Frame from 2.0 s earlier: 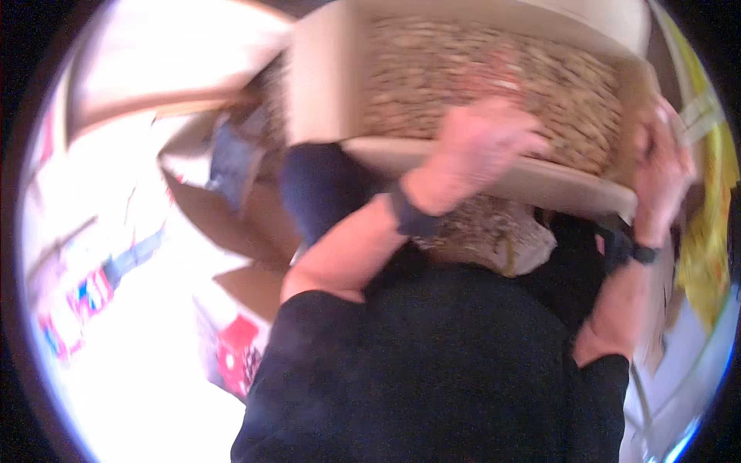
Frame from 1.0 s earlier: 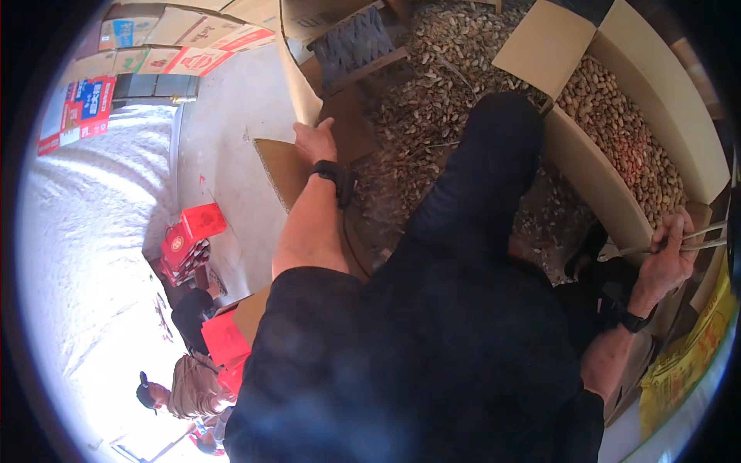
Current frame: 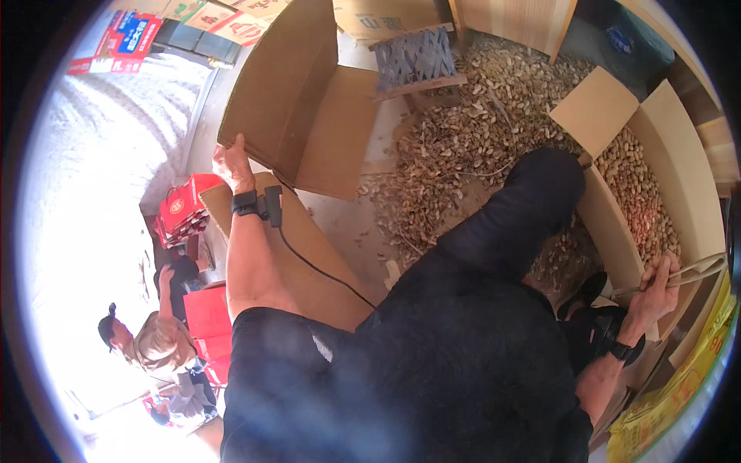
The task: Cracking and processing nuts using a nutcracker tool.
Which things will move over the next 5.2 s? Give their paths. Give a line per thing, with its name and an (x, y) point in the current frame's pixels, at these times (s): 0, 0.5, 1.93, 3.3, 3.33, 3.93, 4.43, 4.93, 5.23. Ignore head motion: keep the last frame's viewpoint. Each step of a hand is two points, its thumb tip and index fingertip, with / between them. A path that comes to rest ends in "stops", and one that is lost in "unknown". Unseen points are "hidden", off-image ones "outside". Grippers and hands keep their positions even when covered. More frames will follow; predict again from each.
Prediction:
bent bamboo nutcracker tongs: (678, 278) (680, 276) (663, 281) (655, 285) (652, 289) (597, 287) (635, 255) (641, 274) (618, 240)
folded brown cardboard sheet: (295, 106) (285, 109) (328, 50) (361, 73) stops
handful of peanuts: hidden hidden hidden hidden hidden hidden (540, 194) (597, 245) (591, 261)
left hand: (239, 133)/(231, 149) (217, 156)/(220, 171) (242, 88)/(242, 107) (363, 127)/(350, 112) (400, 136)/(389, 119) (571, 204)/(569, 210) (545, 150)/(570, 182) (607, 201)/(629, 231) (610, 217)/(625, 242)
right hand: (667, 259)/(667, 251) (668, 261)/(669, 252) (651, 268)/(650, 259) (646, 268)/(645, 258) (645, 271)/(644, 261) (579, 294)/(571, 289) (601, 272)/(598, 264) (599, 283)/(608, 273) (589, 281)/(599, 271)

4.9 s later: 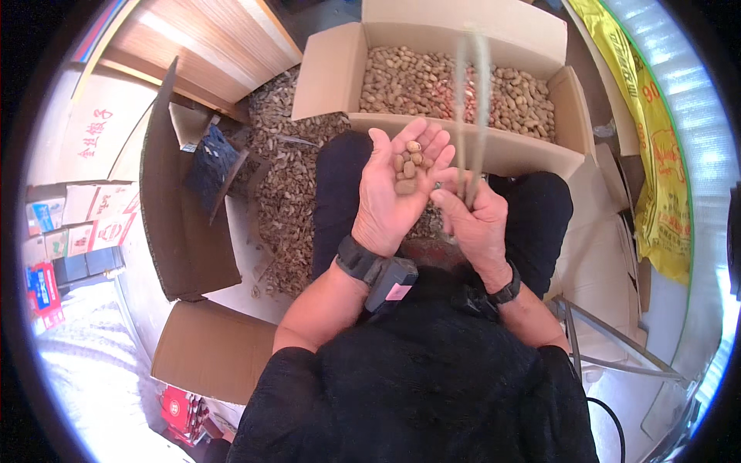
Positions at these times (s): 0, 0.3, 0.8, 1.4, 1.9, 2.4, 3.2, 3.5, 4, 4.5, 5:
bent bamboo nutcracker tongs: (470, 139) (414, 144) (491, 136) (496, 134) (500, 134) (503, 144) (419, 156) stops
handful of peanuts: (406, 168) (420, 184) hidden hidden hidden hidden hidden hidden hidden hidden hidden
left hand: (371, 129)/(423, 123) (388, 137)/(437, 134) (436, 179)/(447, 170) (438, 184)/(444, 172) (446, 195)/(448, 179) (442, 187)/(448, 177) (435, 188)/(434, 183) (436, 191)/(436, 187) (439, 194)/(437, 191) (440, 197)/(441, 192) (434, 192)/(437, 187)
right hand: (437, 193)/(438, 177) (427, 202)/(429, 185) (457, 191)/(454, 185) (463, 186)/(456, 178) (473, 186)/(463, 179) (459, 193)/(455, 183) (447, 202)/(462, 167) (448, 202)/(456, 167) (453, 201)/(450, 187) (454, 201)/(452, 194) (447, 208)/(452, 176)

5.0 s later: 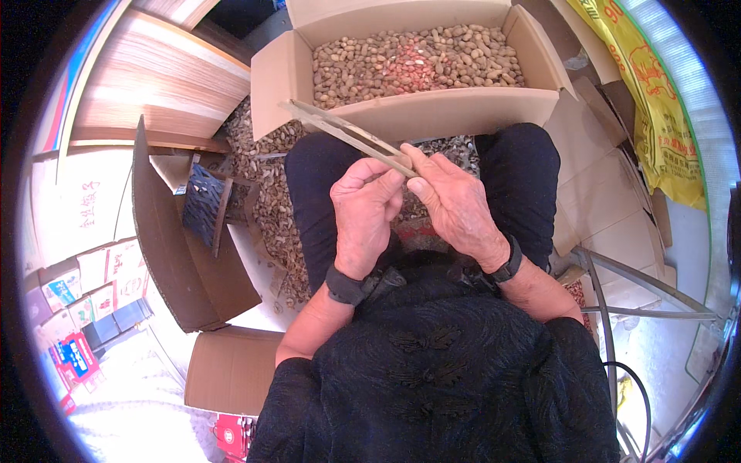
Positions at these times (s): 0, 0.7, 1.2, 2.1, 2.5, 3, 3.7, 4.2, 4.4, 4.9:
bent bamboo nutcracker tongs: (370, 144) (376, 153) (380, 148) (378, 150) (377, 142) (383, 136) (390, 135) (461, 126) (475, 135) (484, 130)
single peanut: hidden (403, 167) (408, 163) (409, 165) (406, 170) hidden hidden (417, 159) (419, 156) (412, 154)
left hand: (396, 170)/(399, 164) (408, 175)/(409, 155) (406, 171)/(410, 155) (408, 173)/(411, 158) (402, 173)/(405, 158) (409, 171)/(410, 159) (409, 170)/(417, 165) (402, 147)/(418, 146) (402, 146)/(420, 144) (389, 143)/(410, 138)
right hand: (413, 183)/(411, 149) (412, 185)/(412, 165) (413, 180)/(414, 158) (414, 182)/(420, 169) (420, 181)/(417, 148) (431, 182)/(414, 148) (413, 193)/(409, 164) (422, 164)/(432, 159) (428, 164)/(435, 156) (442, 159)/(447, 156)

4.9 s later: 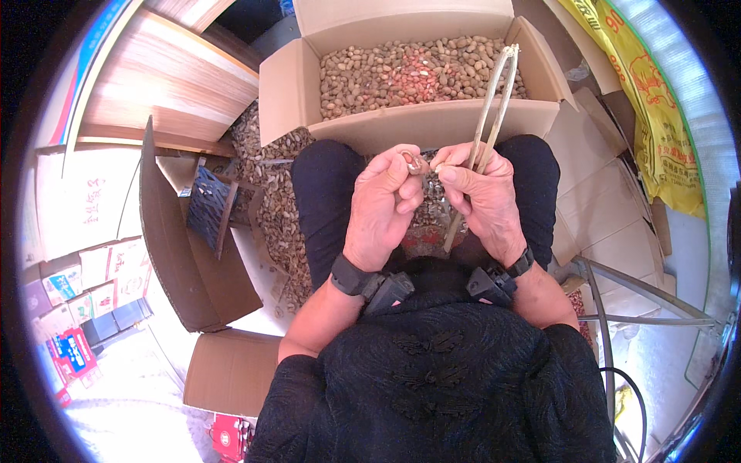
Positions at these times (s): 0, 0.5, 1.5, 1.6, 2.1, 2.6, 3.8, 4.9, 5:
bent bamboo nutcracker tongs: (486, 141) (450, 137) (445, 39) (445, 28) (443, 32) (441, 28) (450, 37) (466, 37) (468, 37)
single peanut: (416, 163) (427, 177) (427, 48) (426, 46) (418, 40) (412, 34) (427, 36) (433, 35) (435, 35)
left hand: (394, 152)/(415, 147) (413, 162)/(421, 170) (422, 48)/(418, 67) (418, 34)/(416, 53) (406, 29)/(412, 48) (401, 28)/(415, 44) (426, 41)/(427, 43) (417, 39)/(422, 42) (416, 37)/(423, 41)
right hand: (445, 169)/(450, 165) (436, 160)/(425, 162) (429, 47)/(423, 57) (427, 36)/(422, 47) (423, 36)/(419, 44) (423, 28)/(413, 37) (436, 35)/(428, 39) (444, 33)/(443, 28) (448, 32)/(446, 28)

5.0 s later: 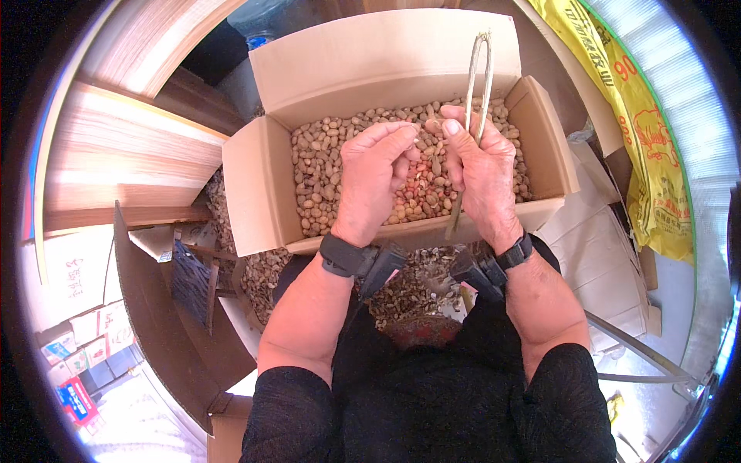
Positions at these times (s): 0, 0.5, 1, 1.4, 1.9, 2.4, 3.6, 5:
bent bamboo nutcracker tongs: (474, 130) (476, 140) (478, 183) (455, 153) (479, 139) (479, 136) (434, 143) (428, 149)
single peanut: (432, 125) (447, 162) hidden hidden hidden hidden hidden hidden
single peanut: hidden hidden hidden hidden (443, 150) (441, 153) (430, 149) (428, 147)
left hand: (409, 130)/(415, 130) (438, 183)/(437, 191) (451, 208)/(454, 208) (435, 137)/(450, 149) (439, 155)/(441, 147) (434, 158)/(433, 145) (423, 149)/(425, 142) (425, 150)/(430, 132)
right hand: (450, 123)/(445, 113) (464, 143)/(454, 143) (472, 218)/(467, 216) (436, 179)/(431, 163) (450, 152)/(447, 145) (449, 156)/(445, 146) (446, 161)/(450, 126) (432, 173)/(439, 139)

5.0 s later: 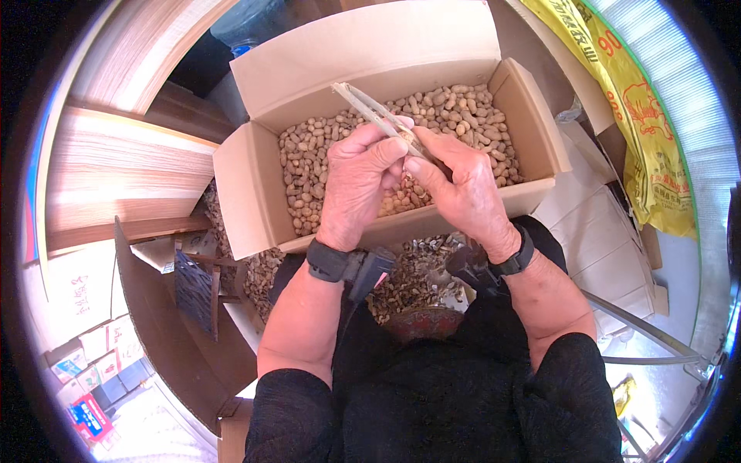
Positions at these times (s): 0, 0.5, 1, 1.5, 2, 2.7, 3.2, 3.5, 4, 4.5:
bent bamboo nutcracker tongs: (405, 139) (401, 141) (431, 134) (468, 100) (439, 105) (462, 110) (471, 117) (474, 170) (490, 143) (435, 148)
single peanut: (405, 137) (398, 139) (408, 124) (418, 110) (422, 122) (421, 129) (427, 136) hidden hidden hidden
left hand: (402, 140)/(407, 122) (398, 140)/(404, 127) (415, 130)/(420, 123) (413, 111)/(420, 110) (415, 122)/(423, 119) (411, 125)/(417, 119) (421, 132)/(425, 128) (442, 210)/(442, 205) (402, 116)/(438, 129) (397, 129)/(436, 137)
right hand: (411, 162)/(415, 128) (409, 158)/(417, 154) (426, 154)/(426, 125) (454, 127)/(457, 107) (423, 134)/(415, 117) (439, 142)/(439, 123) (450, 145)/(450, 127) (476, 200)/(460, 171) (462, 164)/(457, 154) (418, 174)/(416, 168)

